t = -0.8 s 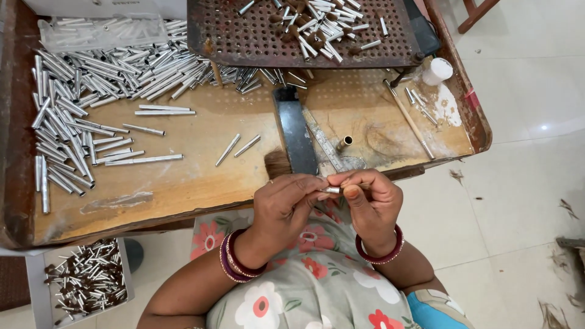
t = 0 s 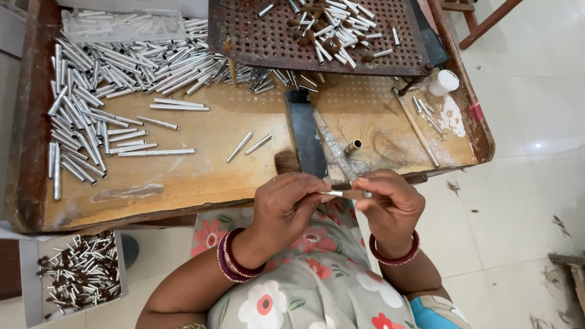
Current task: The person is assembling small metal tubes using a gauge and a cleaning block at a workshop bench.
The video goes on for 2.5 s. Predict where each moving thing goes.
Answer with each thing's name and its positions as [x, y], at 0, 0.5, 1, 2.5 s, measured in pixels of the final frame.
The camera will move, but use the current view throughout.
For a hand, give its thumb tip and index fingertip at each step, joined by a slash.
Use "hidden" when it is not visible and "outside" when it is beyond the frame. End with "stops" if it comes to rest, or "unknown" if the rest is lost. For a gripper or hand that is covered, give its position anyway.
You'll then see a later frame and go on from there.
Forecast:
short metal tube with bristles: [360, 194] [332, 194] [350, 194] [295, 163]
long tapered metal tube: [329, 193] [316, 187] [304, 182] [206, 100]
thin wooden stick: [415, 127] [415, 127] [415, 127] [333, 186]
left hand: [322, 195]/[324, 185] [326, 200]/[325, 189] [299, 183]/[302, 175] [292, 165]/[292, 164]
right hand: [354, 215]/[358, 181] [351, 248]/[350, 181] [347, 198]/[354, 186] [340, 189]/[347, 184]

